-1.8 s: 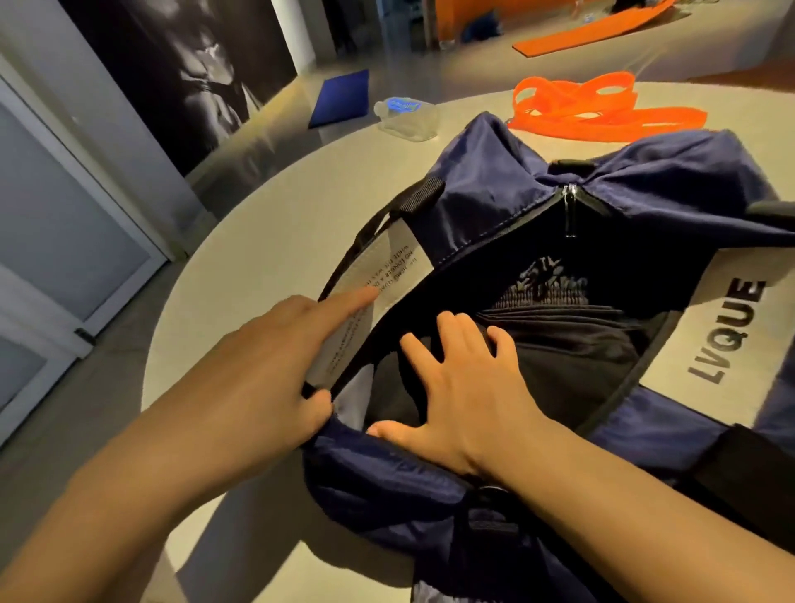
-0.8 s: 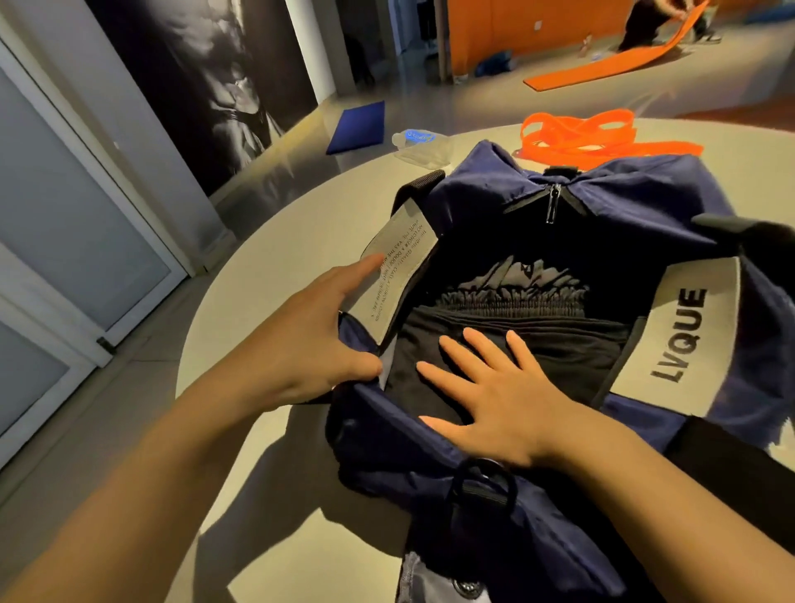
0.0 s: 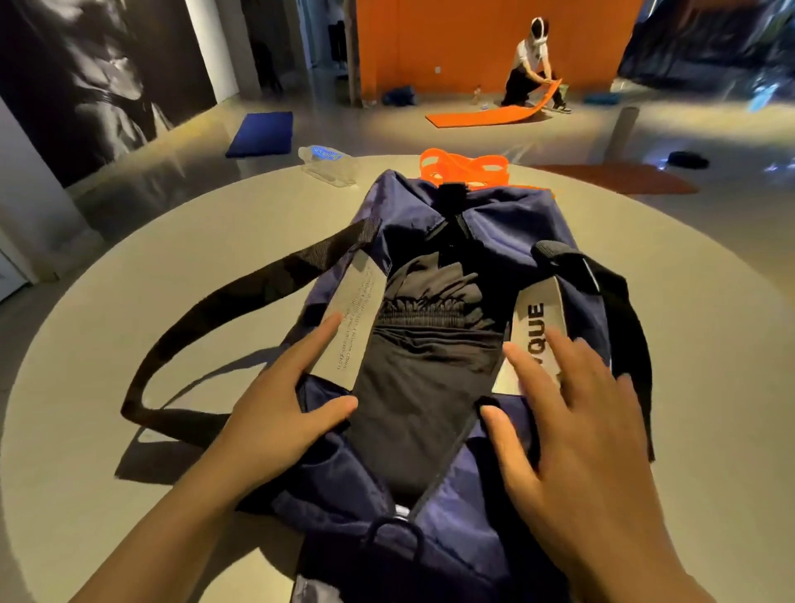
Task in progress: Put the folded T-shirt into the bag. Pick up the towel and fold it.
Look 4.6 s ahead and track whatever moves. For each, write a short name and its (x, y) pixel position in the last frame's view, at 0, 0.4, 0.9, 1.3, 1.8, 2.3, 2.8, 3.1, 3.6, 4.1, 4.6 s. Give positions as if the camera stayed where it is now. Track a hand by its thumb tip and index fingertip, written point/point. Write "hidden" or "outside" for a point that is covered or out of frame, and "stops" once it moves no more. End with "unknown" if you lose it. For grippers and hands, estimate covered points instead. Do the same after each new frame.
navy duffel bag: (441, 385) (429, 369) (430, 375) (410, 387) (217, 291) (230, 246) (245, 242) (243, 244) (269, 306) stops
left hand: (355, 399)/(345, 309) (348, 363)/(350, 298) (398, 394)/(386, 314) (379, 441)/(376, 380) (306, 410)/(318, 343) (281, 309)/(283, 271) (280, 302)/(284, 271) (289, 307)/(282, 274) (530, 492)/(532, 429) outside/(676, 582) outside
right hand: (484, 402)/(498, 351) (520, 373)/(562, 311) (526, 360)/(533, 320) (455, 479)/(487, 396) (313, 352)/(331, 296) (333, 304)/(346, 275) (346, 330)/(353, 317) (369, 369)/(373, 376) (563, 484)/(553, 456) (750, 595)/(692, 538) outside/(711, 557)

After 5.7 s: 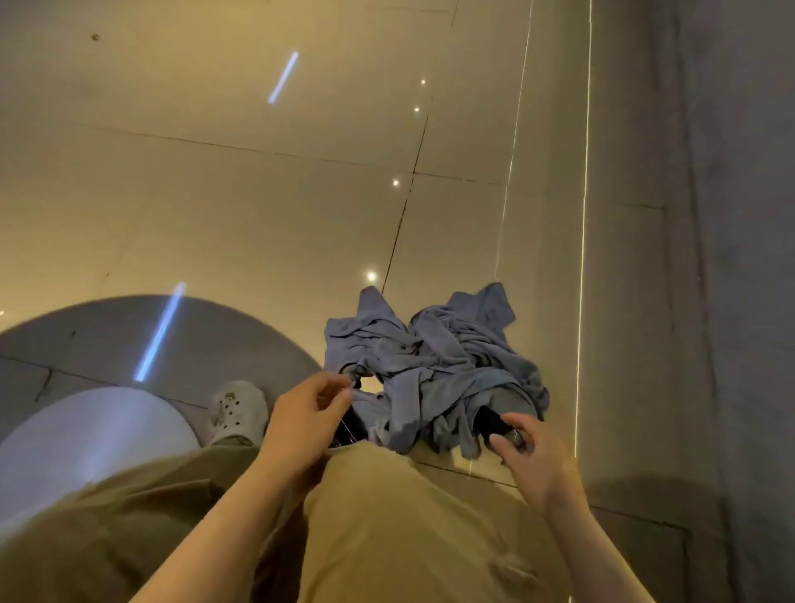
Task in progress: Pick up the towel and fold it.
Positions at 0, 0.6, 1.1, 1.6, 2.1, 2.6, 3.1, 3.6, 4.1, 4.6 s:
blue-grey towel bundle: (416, 348) (395, 336) (401, 340) (421, 330) (413, 323) hidden hidden hidden hidden hidden
left hand: (349, 389)/(354, 382) (392, 366)/(376, 337) (405, 362)/(401, 341) (426, 349)/(426, 329) (406, 304)/(401, 259) unknown
right hand: (487, 440)/(497, 419) (425, 342)/(442, 308) (439, 336)/(436, 322) (438, 331)/(435, 321) (445, 281)/(421, 236) unknown

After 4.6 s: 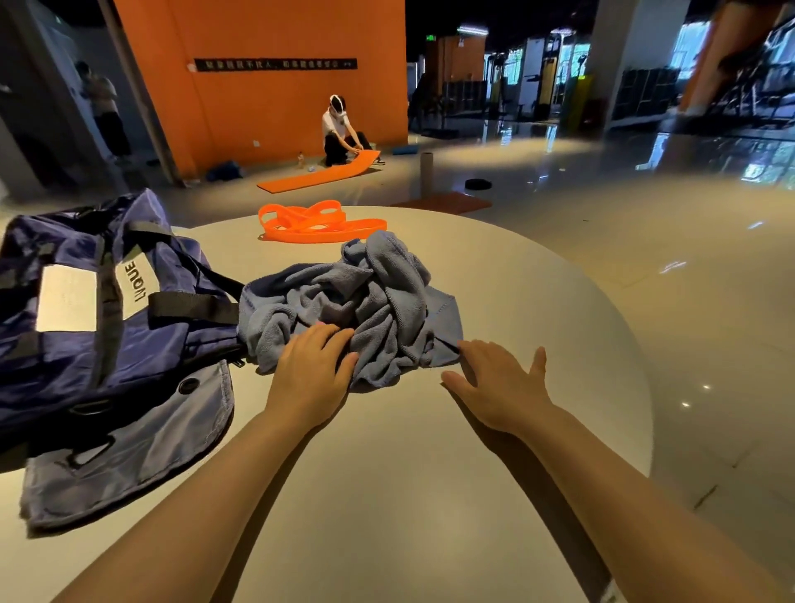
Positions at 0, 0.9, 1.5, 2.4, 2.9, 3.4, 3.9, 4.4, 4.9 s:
shaker bottle with black lid: hidden hidden outside outside outside (764, 526) (729, 308) (489, 246) (474, 247)
shaker bottle with grey lid: outside outside outside outside outside outside outside (556, 252) (536, 252)
left hand: (357, 352)/(349, 340) outside outside/(632, 594) outside/(593, 589) outside/(674, 562) (793, 569)/(764, 460) (747, 362)/(751, 238) (497, 275)/(489, 204) (487, 274)/(450, 213)
right hand: (444, 362)/(454, 355) outside outside outside outside outside outside (550, 256)/(572, 197) (520, 256)/(562, 193)

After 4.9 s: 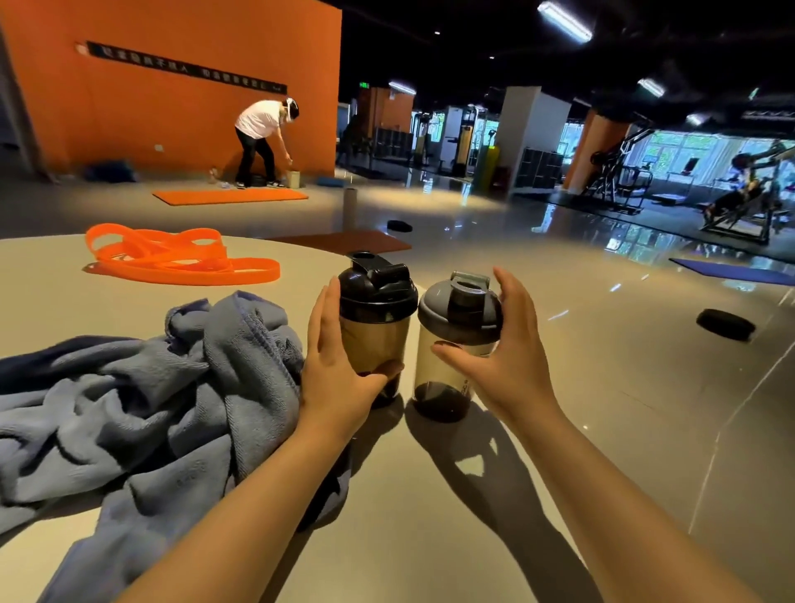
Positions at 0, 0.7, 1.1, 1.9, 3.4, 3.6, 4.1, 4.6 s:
shaker bottle with black lid: (374, 329) (329, 274) (318, 266) (324, 271) stops
shaker bottle with grey lid: (455, 346) (404, 285) (385, 274) (379, 277) stops
left hand: (390, 364)/(342, 281) (341, 303)/(290, 245) (319, 297)/(279, 269) (325, 318)/(290, 298) outside outside outside outside
right hand: (434, 347)/(489, 270) (388, 302)/(425, 278) (365, 306)/(406, 274) (388, 336)/(412, 312) outside outside outside outside

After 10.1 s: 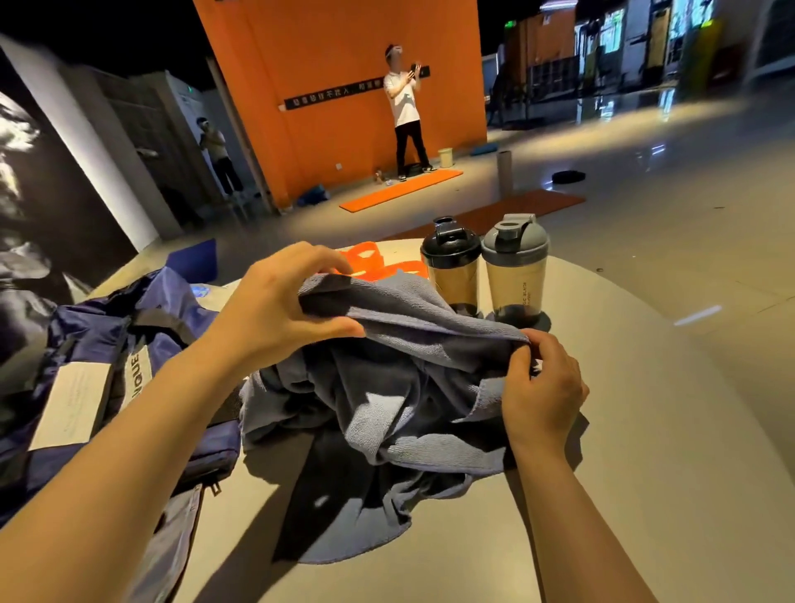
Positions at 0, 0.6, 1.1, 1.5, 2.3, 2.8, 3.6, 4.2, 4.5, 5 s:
blue-grey towel: (410, 348) (385, 261) (415, 391) (393, 419) (295, 340) (153, 500) (371, 578) (396, 525) (396, 525) (399, 549)
left hand: (367, 328)/(352, 273) (238, 235)/(230, 206) (225, 399)/(246, 381) (293, 499)/(314, 454) (109, 351)/(78, 240) outside (213, 377)/(213, 367) (352, 382)/(348, 343) (315, 409)/(322, 372) outside
right hand: (523, 344)/(520, 332) (539, 132)/(526, 144) (527, 329)/(528, 339) (305, 567)/(346, 509) (447, 293)/(434, 273) (316, 143)/(245, 147) (445, 389)/(456, 369) (419, 373)/(417, 366) (414, 377)/(427, 347) (453, 475)/(458, 447)

